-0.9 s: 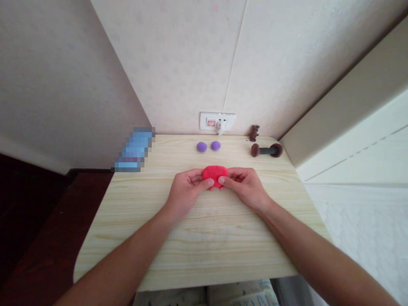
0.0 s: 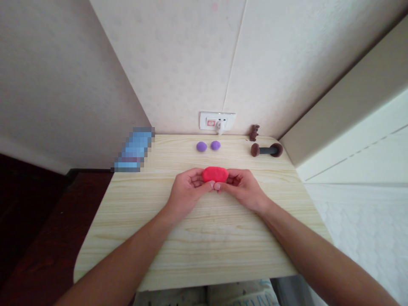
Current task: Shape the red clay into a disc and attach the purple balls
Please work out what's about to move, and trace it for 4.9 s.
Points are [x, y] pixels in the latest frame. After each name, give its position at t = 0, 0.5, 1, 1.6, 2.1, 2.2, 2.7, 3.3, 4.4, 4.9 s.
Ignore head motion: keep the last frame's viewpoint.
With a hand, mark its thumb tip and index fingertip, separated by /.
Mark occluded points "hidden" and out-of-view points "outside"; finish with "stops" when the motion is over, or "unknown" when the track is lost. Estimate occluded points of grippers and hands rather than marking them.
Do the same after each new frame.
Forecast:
red clay lump: [215, 175] [214, 173] [215, 174] [212, 179] [208, 182] [209, 183] [208, 177] [209, 178] [222, 191] [221, 186]
left hand: [219, 184]/[214, 174] [217, 181]/[215, 175] [217, 180]/[214, 171] [214, 177]/[213, 165] [216, 181]/[212, 166] [218, 183]/[212, 166] [217, 177]/[212, 169] [219, 177]/[217, 172] [229, 204]/[226, 193] [222, 190]/[226, 188]
right hand: [215, 188]/[213, 183] [219, 185]/[214, 181] [220, 182]/[216, 175] [221, 187]/[215, 166] [218, 195]/[216, 172] [217, 196]/[214, 170] [212, 191]/[211, 161] [209, 193]/[217, 157] [212, 205]/[214, 182] [209, 198]/[214, 175]

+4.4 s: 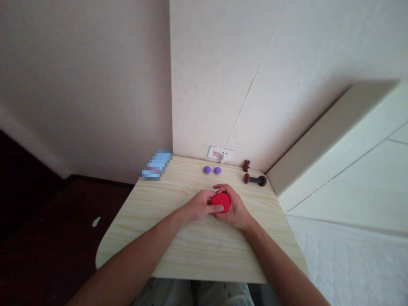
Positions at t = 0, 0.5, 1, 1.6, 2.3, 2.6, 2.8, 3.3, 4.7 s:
left hand: [226, 211]/[224, 205] [223, 198]/[224, 200] [221, 192]/[222, 198] [223, 197]/[223, 200] [223, 199]/[224, 199] [223, 201]/[224, 202] stops
right hand: [213, 213]/[216, 195] [212, 206]/[217, 189] [210, 205]/[214, 191] [210, 207]/[214, 191] [210, 206]/[216, 190] [211, 208]/[216, 192] [209, 210]/[216, 190] [209, 215]/[214, 185] [209, 215]/[211, 189]

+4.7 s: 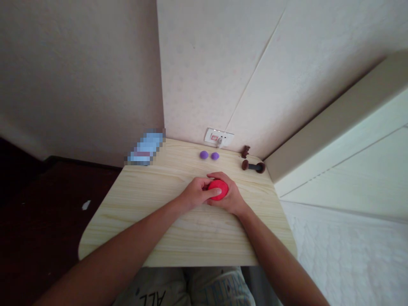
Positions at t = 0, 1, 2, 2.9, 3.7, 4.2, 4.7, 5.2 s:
right hand: [206, 204]/[208, 177] [205, 204]/[208, 176] [202, 202]/[208, 179] [205, 204]/[206, 180] [206, 196]/[214, 178] [207, 201]/[208, 181] [207, 208]/[210, 186] [206, 194]/[212, 177]

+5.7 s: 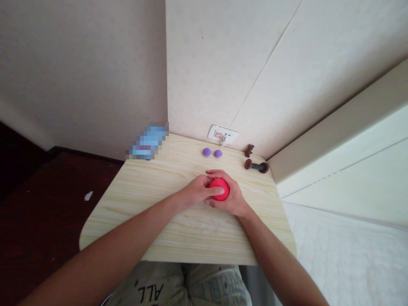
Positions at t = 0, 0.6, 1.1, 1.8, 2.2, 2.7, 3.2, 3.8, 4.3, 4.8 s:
red clay lump: [219, 189] [218, 189] [222, 183] [222, 183] [221, 186] [225, 184] stops
left hand: [226, 192]/[221, 193] [226, 193]/[218, 196] [226, 187]/[225, 187] [222, 182]/[223, 181] [223, 187]/[224, 184] [222, 183]/[223, 182] [223, 183]/[222, 182] [223, 184]/[222, 182] [223, 183]/[222, 183] [221, 180]/[222, 181]
right hand: [206, 203]/[209, 178] [208, 201]/[210, 178] [211, 192]/[218, 173] [210, 191]/[216, 174] [208, 194]/[212, 176] [214, 189]/[218, 176] [213, 188]/[218, 176] stops

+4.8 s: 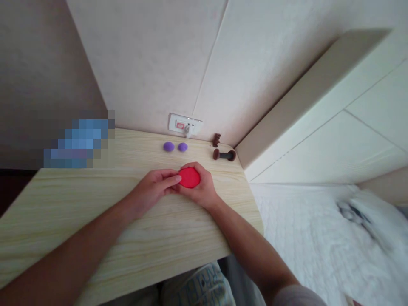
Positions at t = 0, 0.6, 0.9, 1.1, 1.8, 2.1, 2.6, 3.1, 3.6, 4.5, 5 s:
red clay lump: [189, 178] [188, 177] [188, 176] [187, 177] [181, 180] [182, 185] [186, 180] stops
left hand: [183, 177]/[185, 178] [184, 180]/[185, 179] [183, 180]/[185, 179] [183, 180]/[184, 179] [177, 170]/[174, 168] [178, 173]/[175, 169] [185, 183]/[185, 182] [181, 181]/[184, 180] [184, 183]/[186, 182] stops
right hand: [172, 186]/[181, 170] [174, 186]/[181, 170] [174, 186]/[180, 170] [174, 186]/[180, 170] [168, 198]/[183, 171] [165, 208]/[170, 168] [170, 192]/[178, 171] [168, 195]/[179, 168] [171, 192]/[175, 170] stops

